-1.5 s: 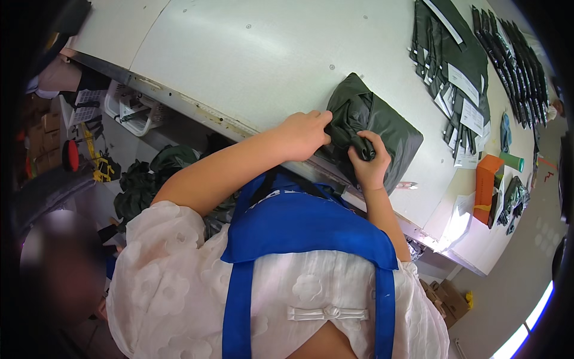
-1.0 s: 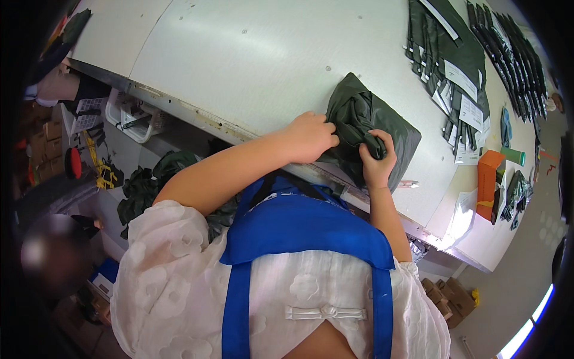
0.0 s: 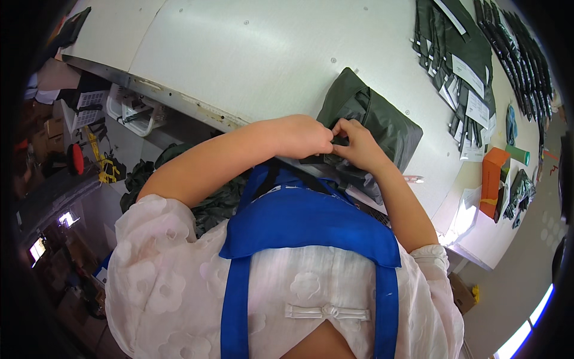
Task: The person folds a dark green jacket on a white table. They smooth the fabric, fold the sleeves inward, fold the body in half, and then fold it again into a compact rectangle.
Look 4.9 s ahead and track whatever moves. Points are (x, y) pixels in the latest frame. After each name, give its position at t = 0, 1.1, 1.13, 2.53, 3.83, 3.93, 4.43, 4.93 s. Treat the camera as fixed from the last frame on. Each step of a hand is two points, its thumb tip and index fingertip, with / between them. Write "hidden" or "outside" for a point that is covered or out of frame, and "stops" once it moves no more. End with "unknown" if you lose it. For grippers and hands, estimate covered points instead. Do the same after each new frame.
left hand: (313, 154)/(314, 150) (316, 157)/(316, 153) (316, 154)/(317, 148) (349, 133)/(348, 127) (320, 147)/(330, 126) (319, 147)/(330, 126) (319, 150)/(330, 128) (343, 139)/(348, 109)
right hand: (332, 150)/(334, 134) (320, 150)/(332, 108) (318, 148)/(334, 107) (347, 155)/(358, 137) (349, 110)/(353, 106) (349, 106)/(354, 102) (352, 91)/(357, 87) (375, 91)/(387, 82)

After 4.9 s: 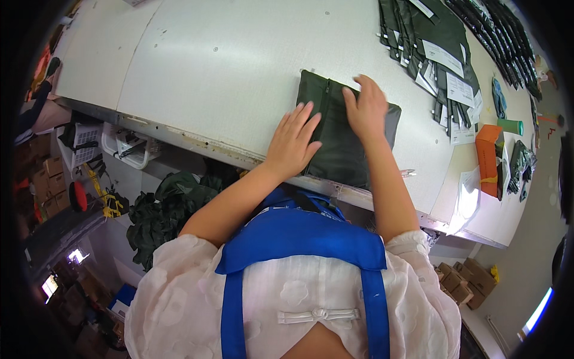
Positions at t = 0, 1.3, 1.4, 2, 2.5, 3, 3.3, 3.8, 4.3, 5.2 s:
dark green packaged jacket with printed front: (345, 128) (392, 269) (406, 284) (424, 246) hidden hidden hidden hidden hidden hidden
dark green hooded jacket: hidden hidden hidden hidden hidden (196, 203) (194, 208) (165, 252) (199, 236) (156, 336)
left hand: (321, 147)/(321, 117) (405, 283)/(423, 263) (409, 272)/(423, 257) (375, 225)/(384, 211) (248, 209)/(241, 198) (217, 226)/(199, 220) (206, 235)/(201, 233) (168, 292)/(165, 291) (233, 227)/(225, 243) outside
right hand: (345, 94)/(357, 82) (405, 314)/(412, 304) (402, 322)/(406, 314) (386, 300)/(383, 300) (413, 184)/(419, 180) (418, 133)/(431, 124) (290, 148)/(286, 133) (214, 209)/(208, 205) (253, 203)/(250, 197) (156, 315)/(143, 306)

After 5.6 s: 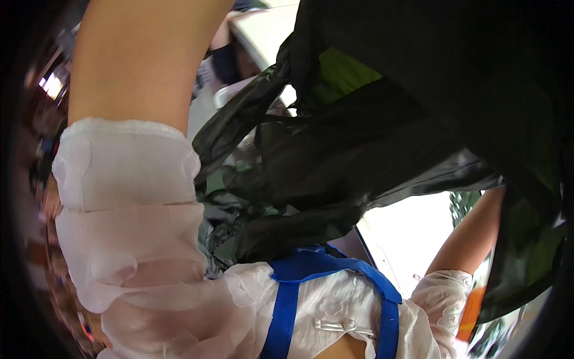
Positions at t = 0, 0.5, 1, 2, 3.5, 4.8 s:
dark green hooded jacket: (386, 117) (445, 166) (416, 180) (422, 152) (420, 143) (407, 169)
left hand: outside (419, 145)/(413, 120) (353, 207)/(348, 188) (345, 161)/(344, 162) (368, 152)/(374, 154) (353, 143)/(350, 139)
right hand: (523, 133)/(521, 112) (526, 188)/(526, 179) (439, 208)/(454, 221) (389, 190)/(406, 185) (372, 187)/(382, 179) (331, 218)/(338, 212)

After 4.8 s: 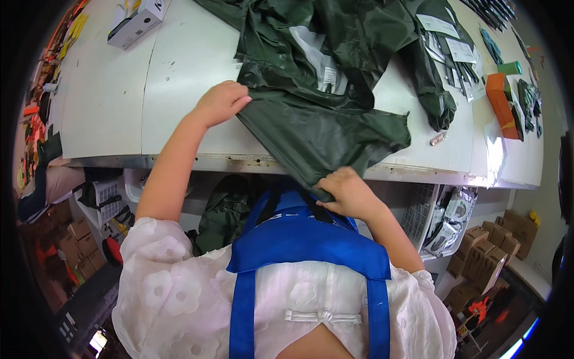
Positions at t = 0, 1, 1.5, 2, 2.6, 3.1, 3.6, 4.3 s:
dark green hooded jacket: (332, 49) (322, 52) (324, 45) (325, 46) (330, 51) (345, 27) (337, 39) (327, 53)
left hand: (249, 104)/(241, 103) (253, 133)/(243, 123) (306, 153)/(326, 129) (312, 154)/(323, 129) (336, 152)/(345, 130) (308, 105)/(304, 76) (314, 142)/(330, 125) (327, 157)/(345, 134)
right hand: (324, 198)/(322, 185) (306, 133)/(308, 110) (323, 89)/(320, 79) (352, 86)/(352, 79) (373, 160)/(381, 143) (312, 173)/(303, 150) (334, 189)/(354, 172) (350, 180)/(343, 165)

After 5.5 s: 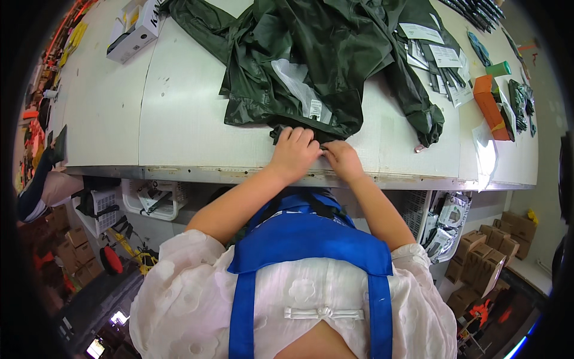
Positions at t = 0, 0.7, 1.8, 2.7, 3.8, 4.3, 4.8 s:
dark green hooded jacket: (309, 54) (305, 53) (304, 40) (309, 41) (318, 57) (313, 60) (310, 60)
left hand: (312, 153)/(311, 146) (313, 148)/(316, 136) (314, 129)/(313, 126) (287, 129)/(289, 123) (338, 140)/(340, 137) (341, 144)/(338, 141) (338, 138)/(333, 137)
right hand: (321, 157)/(321, 147) (334, 123)/(338, 115) (320, 135)/(323, 121) (346, 134)/(340, 122) (355, 142)/(355, 129) (349, 143)/(350, 138) (349, 143)/(351, 139)

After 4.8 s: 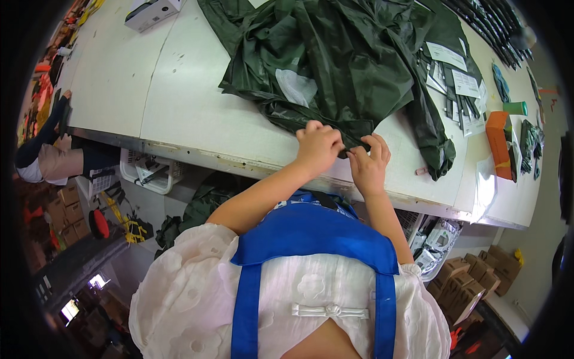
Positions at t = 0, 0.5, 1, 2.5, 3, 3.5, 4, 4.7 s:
dark green hooded jacket: (327, 63) (328, 64) (332, 62) (356, 76) (354, 81) (350, 81) (345, 83) (347, 86)
pink thread snips: (422, 171) (422, 171) hidden hidden hidden (395, 186) (420, 171) (428, 174)
left hand: (341, 147)/(336, 146) (336, 149)/(333, 147) (275, 87)/(272, 72) (385, 141)/(389, 124) (377, 151)/(392, 138) (378, 154)/(384, 148) (373, 158)/(383, 154) (376, 162)/(384, 150)
right hand: (351, 155)/(354, 151) (343, 153)/(345, 150) (391, 132)/(393, 130) (433, 156)/(433, 145) (424, 171)/(431, 170) (398, 174)/(399, 160) (413, 181)/(421, 157) (415, 191)/(435, 167)

